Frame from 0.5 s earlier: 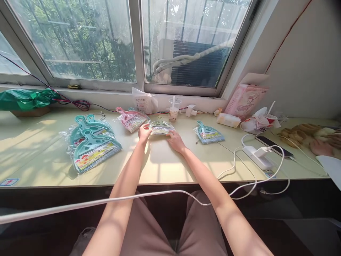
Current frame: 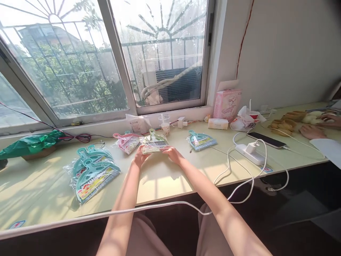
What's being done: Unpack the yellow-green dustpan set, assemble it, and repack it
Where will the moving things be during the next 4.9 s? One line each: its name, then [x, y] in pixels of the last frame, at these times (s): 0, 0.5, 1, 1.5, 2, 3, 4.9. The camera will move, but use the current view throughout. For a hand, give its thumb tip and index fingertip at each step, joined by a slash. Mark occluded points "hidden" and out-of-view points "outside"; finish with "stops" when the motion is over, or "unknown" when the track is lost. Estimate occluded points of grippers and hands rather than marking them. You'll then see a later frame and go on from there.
yellow-green dustpan: [155, 143] [154, 140] [154, 138] [159, 141] [158, 142] [151, 142] [157, 158]
clear plastic bag: [155, 144] [155, 141] [156, 139] [162, 140] [156, 130] [90, 163] [90, 163]
colorful paper label card: [154, 149] [158, 147] [164, 145] [170, 147] [173, 148] [180, 163] [180, 163]
right hand: [170, 153]/[160, 155] [170, 148]/[163, 149] [166, 146]/[164, 148] [167, 144]/[169, 143] [168, 145]/[169, 141] [172, 145]/[175, 136] unknown

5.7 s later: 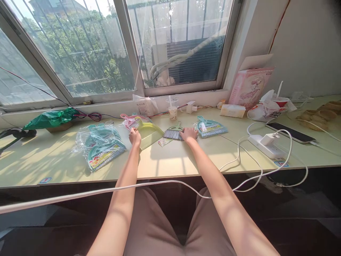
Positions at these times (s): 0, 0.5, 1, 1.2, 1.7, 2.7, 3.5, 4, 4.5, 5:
yellow-green dustpan: [149, 134] [138, 126] [150, 127] [156, 128] [171, 135] [160, 124] [154, 128] [155, 130] [162, 132] [168, 131]
yellow-green hand brush: [174, 133] [178, 139] [171, 136] [171, 137] [171, 137] [161, 126] [155, 129] [157, 131] [163, 132] [168, 131]
left hand: [138, 131]/[138, 130] [126, 128]/[127, 124] [143, 121]/[143, 121] [151, 122]/[153, 120] [169, 131]/[169, 130] [155, 125]/[153, 124] [153, 131]/[147, 126] [154, 131]/[148, 127] [160, 131]/[157, 127] [167, 137]/[165, 127]
right hand: [181, 130]/[182, 131] [184, 131]/[182, 127] [175, 125]/[175, 122] [172, 125]/[172, 125] [171, 125]/[171, 122] [181, 121]/[177, 124] [175, 140]/[175, 138] [178, 138]/[178, 137] [174, 126]/[176, 126] [179, 127]/[180, 127]

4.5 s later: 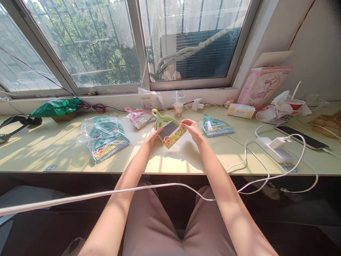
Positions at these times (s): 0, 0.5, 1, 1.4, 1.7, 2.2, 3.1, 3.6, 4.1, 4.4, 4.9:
yellow-green dustpan: [167, 128] [173, 128] [169, 124] [170, 125] [168, 124] [169, 124] [172, 125] [176, 124] [171, 131] stops
yellow-green hand brush: [167, 128] [173, 128] [169, 124] [171, 125] [169, 124] [169, 124] [172, 125] [176, 124] [171, 131] stops
clear plastic bag: [101, 130] [101, 130] [101, 130] [101, 130] [101, 130] [101, 130] [101, 130] [141, 113] [140, 117] [138, 118] [140, 119]
colorful paper label card: [175, 137] [178, 135] [172, 130] [170, 132] [169, 131] [171, 131] [175, 128] [184, 125] [175, 131] [171, 129] [170, 131]
left hand: [165, 127]/[161, 123] [172, 134]/[170, 123] [168, 131]/[164, 121] [167, 131]/[165, 122] [166, 130]/[163, 122] [167, 130]/[164, 121] [130, 123]/[124, 118] [141, 125]/[145, 124] [146, 127]/[148, 124] stops
right hand: [180, 123]/[181, 123] [184, 124]/[185, 124] [184, 123]/[190, 119] [179, 129]/[180, 124] [176, 129]/[177, 127] [177, 129]/[177, 126] [178, 130]/[179, 126] [180, 129]/[182, 126] [175, 132]/[177, 128] stops

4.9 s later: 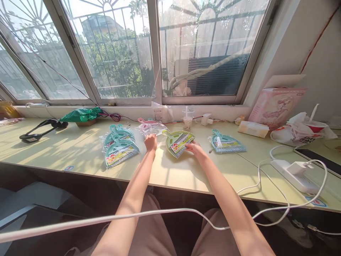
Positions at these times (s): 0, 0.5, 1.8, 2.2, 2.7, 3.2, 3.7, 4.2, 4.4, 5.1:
yellow-green dustpan: [178, 142] [177, 142] [180, 137] [183, 130] [184, 131] [187, 129] [183, 133] stops
yellow-green hand brush: [178, 142] [177, 142] [180, 137] [183, 131] [184, 131] [187, 129] [184, 133] stops
clear plastic bag: [152, 129] [157, 127] [166, 116] [171, 114] [177, 119] [187, 127] [184, 131] stops
colorful paper label card: [181, 144] [181, 143] [184, 139] [186, 135] [188, 135] [190, 135] [187, 139] stops
left hand: [155, 136]/[157, 136] [160, 134]/[162, 134] [167, 131]/[170, 126] [171, 131]/[160, 123] [173, 130]/[166, 123] [182, 139]/[187, 138] [181, 141]/[182, 136] stops
right hand: [185, 144]/[186, 141] [184, 145]/[184, 142] [186, 140]/[186, 136] [188, 138]/[188, 134] [188, 138]/[190, 135] [190, 137]/[192, 134] [188, 140]/[189, 136] stops

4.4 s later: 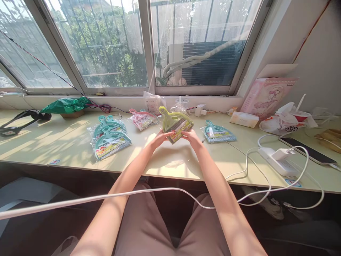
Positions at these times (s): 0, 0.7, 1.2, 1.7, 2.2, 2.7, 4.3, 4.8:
yellow-green dustpan: [176, 124] [176, 124] [178, 121] [179, 123] [178, 124] [179, 124] [167, 129] [169, 131]
yellow-green hand brush: [176, 125] [176, 125] [179, 122] [179, 123] [179, 125] [179, 124] [167, 129] [169, 131]
clear plastic bag: [176, 123] [176, 123] [178, 121] [179, 123] [178, 125] [179, 124] [167, 129] [169, 131]
colorful paper label card: [180, 130] [179, 130] [182, 127] [182, 128] [181, 129] [182, 128] [170, 130] [169, 133]
left hand: [175, 132]/[176, 130] [175, 133]/[175, 128] [180, 135]/[181, 130] [178, 134]/[179, 130] [177, 133]/[179, 129] [179, 135]/[180, 130] [163, 133]/[163, 129] [164, 131]/[164, 130]

